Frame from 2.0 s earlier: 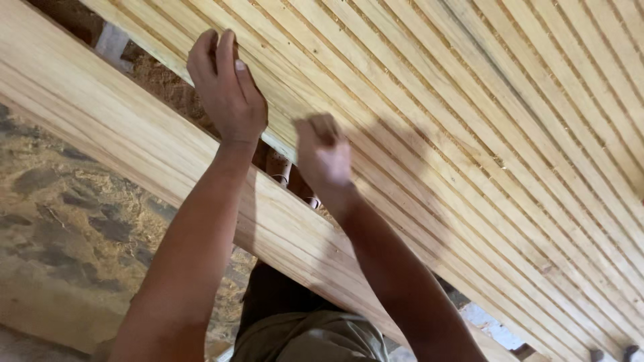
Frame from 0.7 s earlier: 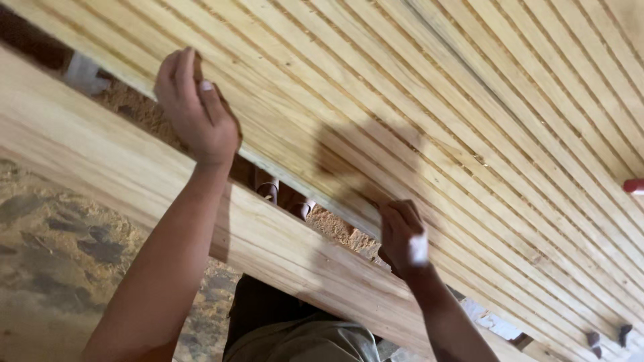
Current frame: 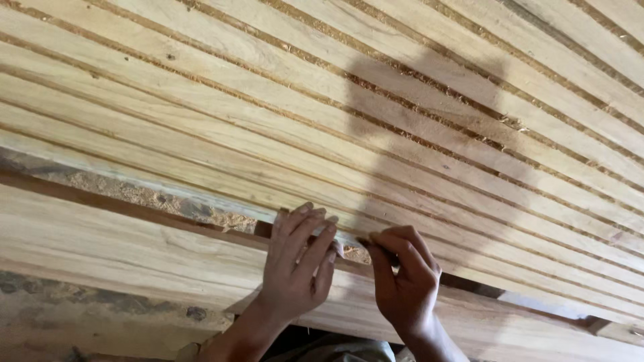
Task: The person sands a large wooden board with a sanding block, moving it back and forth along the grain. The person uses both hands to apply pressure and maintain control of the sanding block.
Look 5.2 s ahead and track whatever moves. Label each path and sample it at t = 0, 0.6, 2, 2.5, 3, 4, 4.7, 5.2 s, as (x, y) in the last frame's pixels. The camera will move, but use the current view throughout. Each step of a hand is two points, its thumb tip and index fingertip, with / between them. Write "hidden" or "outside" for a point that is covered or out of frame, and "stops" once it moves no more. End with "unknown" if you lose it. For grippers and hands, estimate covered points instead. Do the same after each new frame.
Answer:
small folded piece of dark sandpaper: (370, 245) (447, 238) (364, 227) (355, 222) (364, 239) (317, 232) (390, 267) (537, 348)
left hand: (328, 250)/(333, 226) (203, 195)/(144, 152) (304, 171)/(266, 127) (311, 158)/(271, 113) (299, 165)/(256, 120) (286, 183)/(242, 141) (288, 169)/(264, 127) (442, 263)/(433, 206)
right hand: (373, 242)/(375, 235) (448, 233)/(448, 229) (374, 231)/(369, 232) (366, 233)/(360, 234) (369, 256)/(364, 255) (324, 238)/(323, 242) (388, 270)/(386, 272) (539, 343)/(541, 346)

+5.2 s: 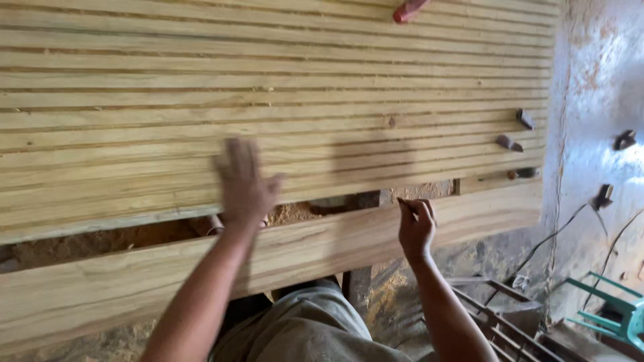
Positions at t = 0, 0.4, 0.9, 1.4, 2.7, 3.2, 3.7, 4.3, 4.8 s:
small folded piece of dark sandpaper: (406, 205) (391, 196) (304, 136) (242, 149) (292, 138) (282, 139) (273, 139) (282, 137) (235, 148)
left hand: (284, 177)/(248, 142) (309, 194)/(292, 160) (83, 149)/(31, 143) (105, 139)/(52, 136) (109, 149)/(57, 144) (105, 145)/(59, 138) (103, 142)/(55, 134) (102, 144)/(52, 138) (100, 139)/(45, 133)
right hand: (405, 201)/(407, 202) (388, 192)/(391, 192) (307, 139)/(306, 138) (251, 142)/(249, 148) (296, 137)/(293, 136) (289, 133)/(289, 138) (270, 135)/(270, 139) (279, 138)/(277, 141) (240, 151)/(233, 151)

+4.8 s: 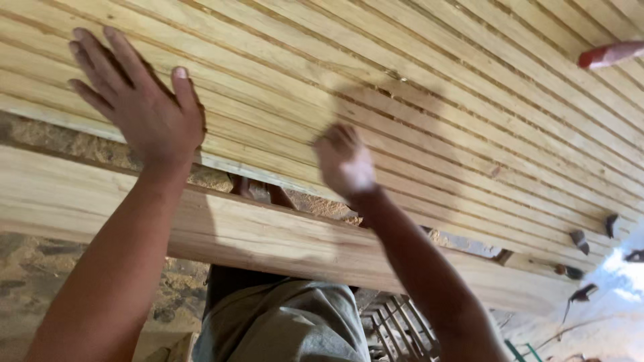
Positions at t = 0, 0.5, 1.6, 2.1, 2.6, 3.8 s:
small folded piece of dark sandpaper: (317, 142) (306, 171) (152, 111) (149, 109) (248, 137) (164, 103)
left hand: (170, 63)/(107, 26) (36, 66)/outside (39, 60)/outside (34, 64)/outside (16, 67)/outside (20, 62)/outside
right hand: (320, 148)/(313, 145) (305, 163)/(304, 167) (161, 114)/(161, 116) (153, 100)/(154, 111) (240, 132)/(240, 138) (172, 109)/(180, 118)

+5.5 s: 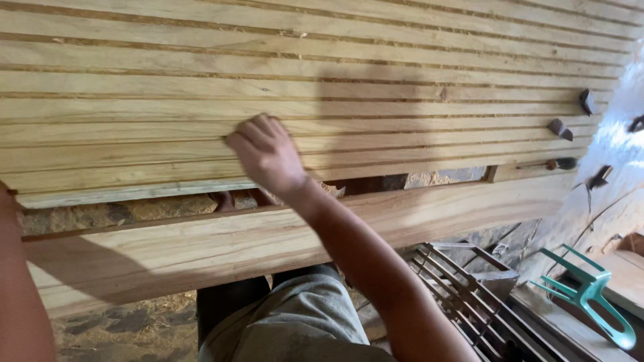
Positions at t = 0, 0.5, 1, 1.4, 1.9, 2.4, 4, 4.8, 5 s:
small folded piece of dark sandpaper: (228, 139) (254, 145) (335, 144) (404, 142) (450, 158) (379, 146) (370, 142) (454, 136) (384, 139)
right hand: (241, 141)/(238, 143) (264, 145)/(258, 148) (335, 142)/(331, 143) (400, 135)/(399, 138) (446, 148)/(447, 152) (383, 145)/(380, 140) (384, 146)/(376, 139) (453, 131)/(445, 130) (398, 141)/(387, 141)

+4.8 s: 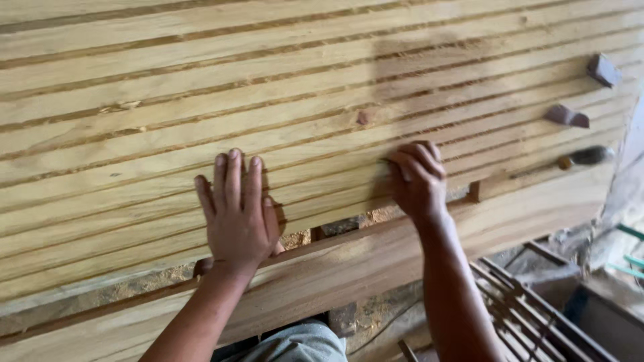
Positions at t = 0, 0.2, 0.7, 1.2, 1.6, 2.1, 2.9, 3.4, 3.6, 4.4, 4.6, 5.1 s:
small folded piece of dark sandpaper: (389, 162) (298, 183) (308, 178) (384, 161) (299, 179) (242, 194) (260, 190) (212, 204) (143, 212) (88, 257) (100, 260) (105, 260)
left hand: (265, 197)/(253, 159) (264, 198)/(253, 161) (269, 199)/(257, 159) (269, 198)/(259, 158) (264, 200)/(256, 162) (180, 209)/(183, 181) (23, 245)/(0, 212) (13, 249)/outside (6, 251)/outside outside outside outside
right hand: (386, 156)/(377, 156) (318, 181)/(303, 185) (317, 181)/(299, 183) (398, 163)/(396, 161) (318, 168)/(305, 178) (263, 195)/(247, 195) (267, 186)/(253, 185) (213, 197)/(206, 197) (156, 216)/(143, 217) (91, 256)/(86, 252) (98, 262)/(102, 263) (109, 262)/(113, 270)

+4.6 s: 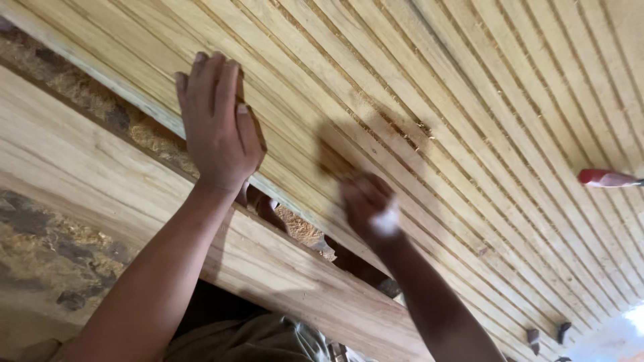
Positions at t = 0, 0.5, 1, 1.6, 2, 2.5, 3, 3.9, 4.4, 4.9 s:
small folded piece of dark sandpaper: (345, 182) (349, 186) (326, 182) (273, 145) (233, 129) (145, 63) (79, 3) (249, 141) (167, 85) (174, 86)
left hand: (238, 103)/(230, 65) (239, 109)/(227, 69) (180, 77)/(149, 38) (168, 93)/(138, 44) (122, 83)/(96, 37) (113, 98)/(83, 49) (116, 102)/(106, 81) (115, 95)/(109, 76) (120, 105)/(111, 87) (132, 111)/(124, 89)
right hand: (343, 182)/(342, 184) (351, 189)/(349, 196) (328, 180)/(324, 180) (275, 139)/(273, 136) (227, 123)/(224, 124) (148, 66)/(149, 73) (109, 29)/(103, 32) (245, 132)/(245, 142) (163, 85)/(162, 87) (186, 94)/(182, 93)

